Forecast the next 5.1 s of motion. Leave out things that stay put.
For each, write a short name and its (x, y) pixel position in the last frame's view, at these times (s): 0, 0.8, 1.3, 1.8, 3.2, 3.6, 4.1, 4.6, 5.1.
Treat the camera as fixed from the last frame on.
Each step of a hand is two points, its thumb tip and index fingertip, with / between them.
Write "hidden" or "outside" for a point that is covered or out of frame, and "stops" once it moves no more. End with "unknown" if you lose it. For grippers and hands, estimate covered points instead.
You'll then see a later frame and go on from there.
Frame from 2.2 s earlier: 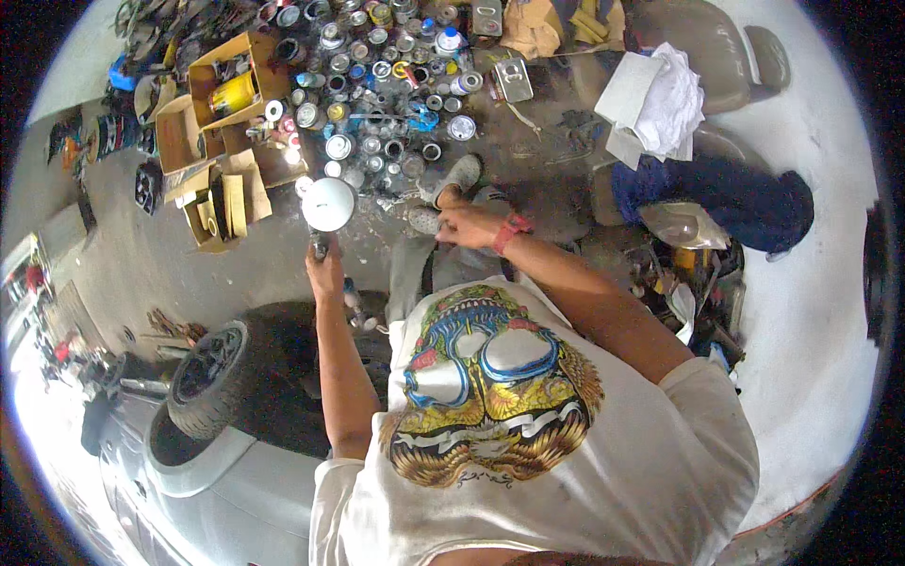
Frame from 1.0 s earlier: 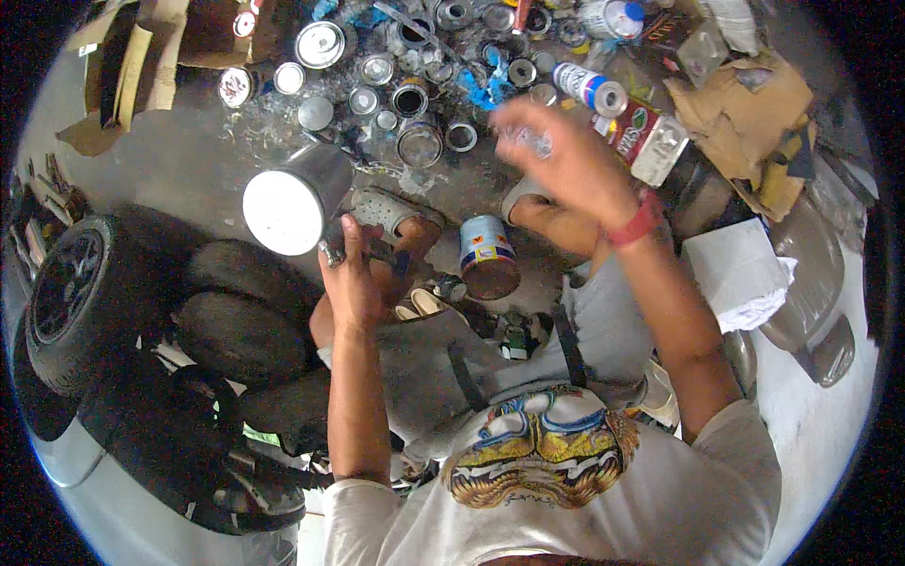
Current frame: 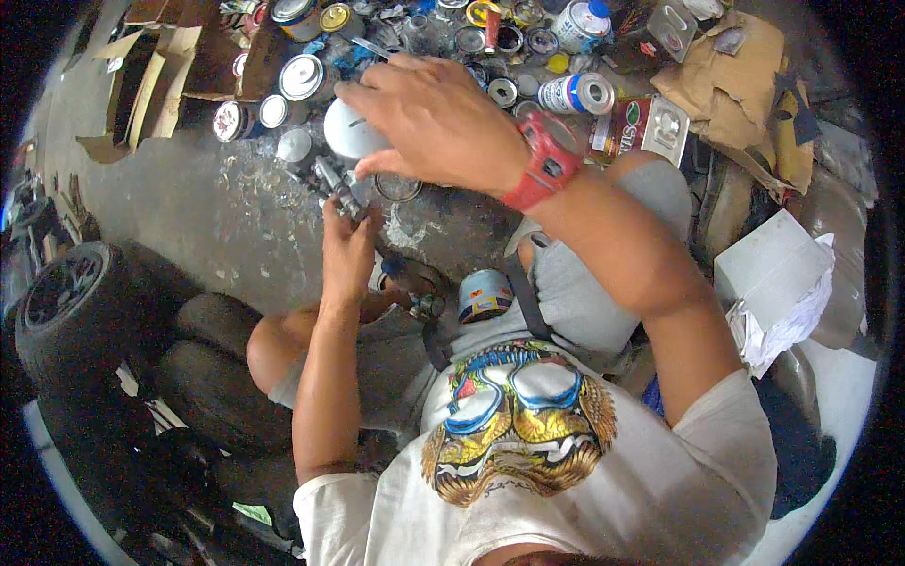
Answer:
metal spray gun with cup: (339, 177) (331, 189) (334, 178) (338, 172) (333, 151) (379, 141) (427, 112) (468, 125) (495, 109)
round white spray cup lid: (351, 129) (417, 161) (404, 175) stops
rectangular red and yellow thinner tin: (651, 127) (651, 127) (651, 127) (651, 127) (682, 127) (734, 79) (671, 118) (697, 129) (691, 78)
left hand: (375, 212)/(356, 194) (358, 221)/(333, 213) (351, 212)/(320, 205) (354, 207)/(319, 204) (355, 187)/(325, 179) (392, 188)/(363, 159) (433, 182)/(386, 148) (466, 180)/(422, 141) (471, 170)/(443, 127)
right hand: (374, 164)/(351, 98) (394, 168)/(427, 126) (402, 201)/(419, 142) (466, 92)/(507, 68) (666, 140)/(712, 162) (742, 145)/(830, 106) (632, 176)/(679, 32) (644, 186)/(641, 80) (721, 118)/(788, 57)

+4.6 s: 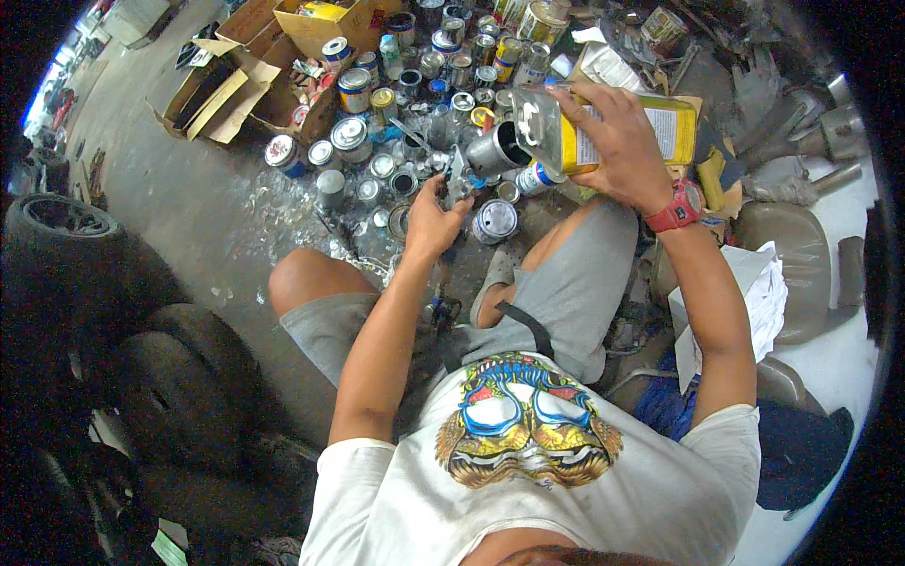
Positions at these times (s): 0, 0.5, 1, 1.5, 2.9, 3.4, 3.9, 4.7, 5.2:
metal spray gun with cup: (472, 167) (489, 163) (388, 164) (368, 180) stops
rectangular red and yellow thinner tin: (601, 130) (609, 126) (635, 171) (608, 202) (610, 194) stops
left hand: (468, 203)/(439, 179) (470, 200)/(453, 174) (392, 196)/(391, 196) (374, 199)/(382, 210) (378, 204)/(388, 219) (376, 202)/(382, 215) stops
right hand: (578, 165)/(555, 88) (625, 138)/(660, 86) (635, 168)/(679, 174) (604, 211)/(627, 224) (600, 277)/(582, 275) (604, 269)/(585, 270) (598, 271)/(582, 273) (592, 276)/(579, 278) (596, 270)/(585, 271)

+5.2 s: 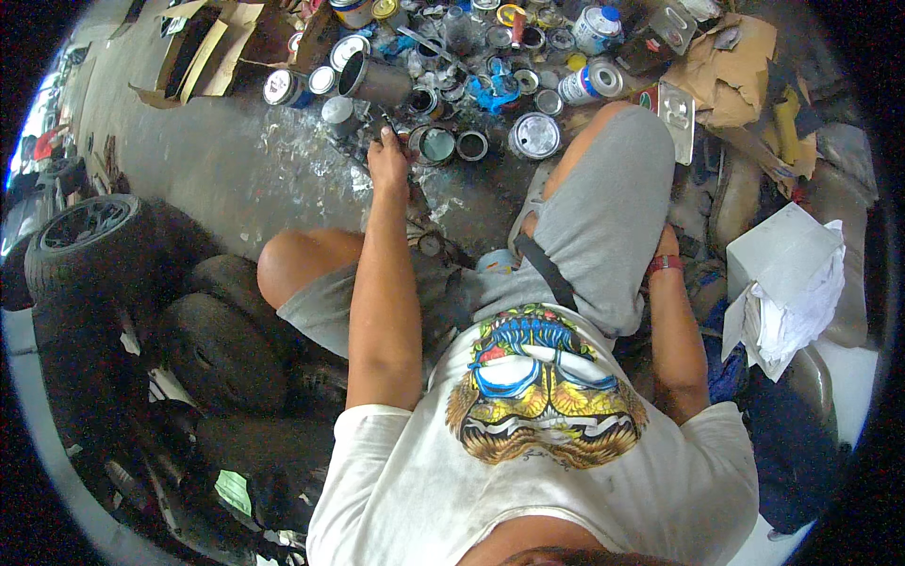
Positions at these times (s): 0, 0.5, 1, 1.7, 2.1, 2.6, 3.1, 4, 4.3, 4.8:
metal spray gun with cup: (376, 105) (373, 106) (373, 110) (416, 105) (384, 111) (374, 113) (381, 116) (386, 116) (386, 108) (457, 90)
rectangular red and yellow thinner tin: (670, 119) (670, 119) (670, 119) (670, 119) (670, 119) (670, 119) (670, 119) (670, 119) (660, 123) (682, 67)
left hand: (384, 124)/(397, 137) (382, 126)/(396, 137) (382, 126)/(394, 137) (409, 137)/(403, 131) (389, 128)/(402, 136) (382, 132)/(392, 139) (396, 149)/(367, 138) (395, 152)/(362, 126) (397, 140)/(373, 128) (453, 127)/(429, 102)
right hand: (650, 204)/(638, 201) (643, 204)/(634, 202) (642, 206)/(637, 202) (656, 140)/(668, 125) (658, 140)/(668, 125) (658, 139)/(668, 127) (660, 144)/(671, 130) (706, 157)/(717, 166) (639, 145)/(680, 157) (683, 101)/(740, 69)

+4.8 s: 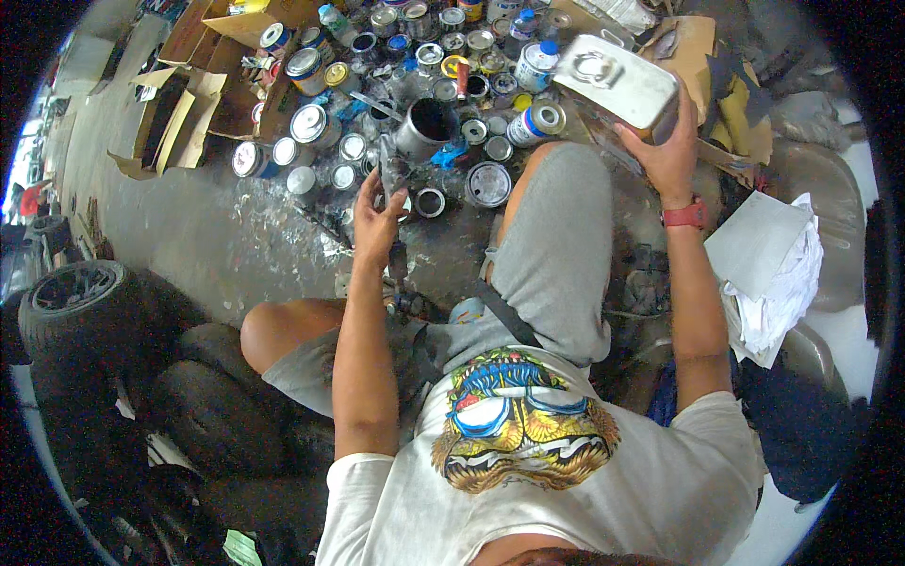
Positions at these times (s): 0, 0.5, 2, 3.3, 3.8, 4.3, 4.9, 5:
metal spray gun with cup: (406, 153) (439, 139) (385, 132) (359, 252) (361, 245) (358, 238) stops
rectangular red and yellow thinner tin: (614, 92) (589, 105) (646, 129) (611, 144) stops
white rag: hidden hidden hidden hidden (789, 285) (786, 285) (828, 284) (830, 292)
left hand: (405, 191)/(382, 168) (434, 184)/(407, 154) (391, 170)/(388, 168) (380, 254)/(366, 250) (387, 242)/(375, 237) (372, 246)/(356, 243) (347, 202)/(322, 196) (341, 196)/(319, 184)
right hand: (620, 126)/(673, 78) (573, 136)/(548, 49) (647, 141)/(700, 139) (601, 249)/(625, 237) (766, 320)/(773, 323) (772, 290)/(776, 282) unknown

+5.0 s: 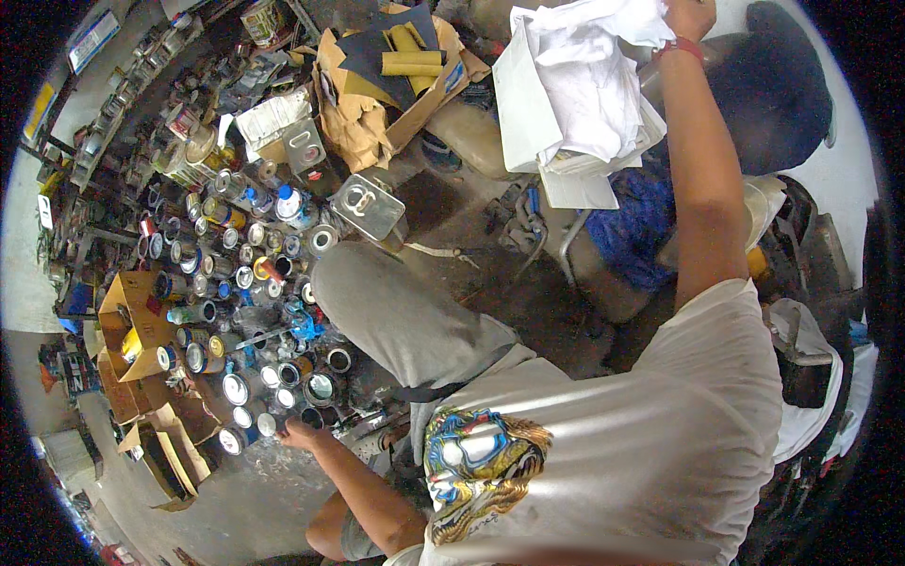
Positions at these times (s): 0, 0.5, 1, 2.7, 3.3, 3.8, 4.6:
white rag: (615, 23) (587, 78) (598, 71) (329, 309) (318, 327) (323, 316) (270, 312)
small white rag piece: hidden hidden hidden hidden (419, 235) (376, 324) (425, 321)
left hand: (287, 414)/(274, 418) (280, 421)/(266, 420) (285, 430)/(276, 426) (287, 351)/(285, 333) (302, 361)/(286, 350) (362, 325)/(341, 303) (300, 317)/(240, 302)
right hand: outside (561, 102)/(563, 96) (591, 70)/(587, 64) (381, 250)/(363, 224) (422, 201)/(419, 171) (349, 294)/(352, 284) (384, 312)/(362, 242)

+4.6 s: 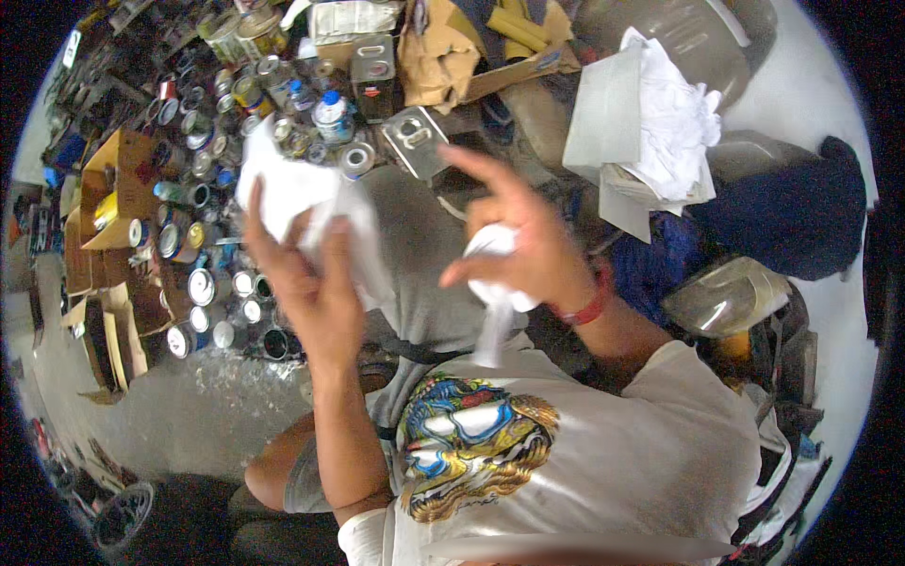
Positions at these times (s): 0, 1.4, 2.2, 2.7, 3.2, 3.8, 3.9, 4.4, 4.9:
metal spray gun with cup: (288, 345) (303, 342) (275, 297) (292, 280) (281, 282) (279, 278) stops
white rag: (308, 209) (399, 116) (232, 311) (338, 291) (268, 301) (288, 273) (288, 288) (286, 290) (241, 279)
left hand: (348, 227)/(278, 185) (308, 348)/(313, 361) (278, 329)/(272, 330) (298, 324)/(274, 322) (295, 327)/(272, 325) (291, 325)/(267, 324) (295, 325)/(271, 324) (293, 326)/(270, 325) (298, 321)/(278, 317)
right hand: (455, 254)/(454, 171) (417, 92)/(416, 79) (265, 305)/(244, 309) (341, 305)/(326, 268) (252, 272)/(250, 283) (292, 296)/(284, 287) (270, 286)/(270, 282) (283, 295)/(276, 283) (269, 274)/(258, 276)

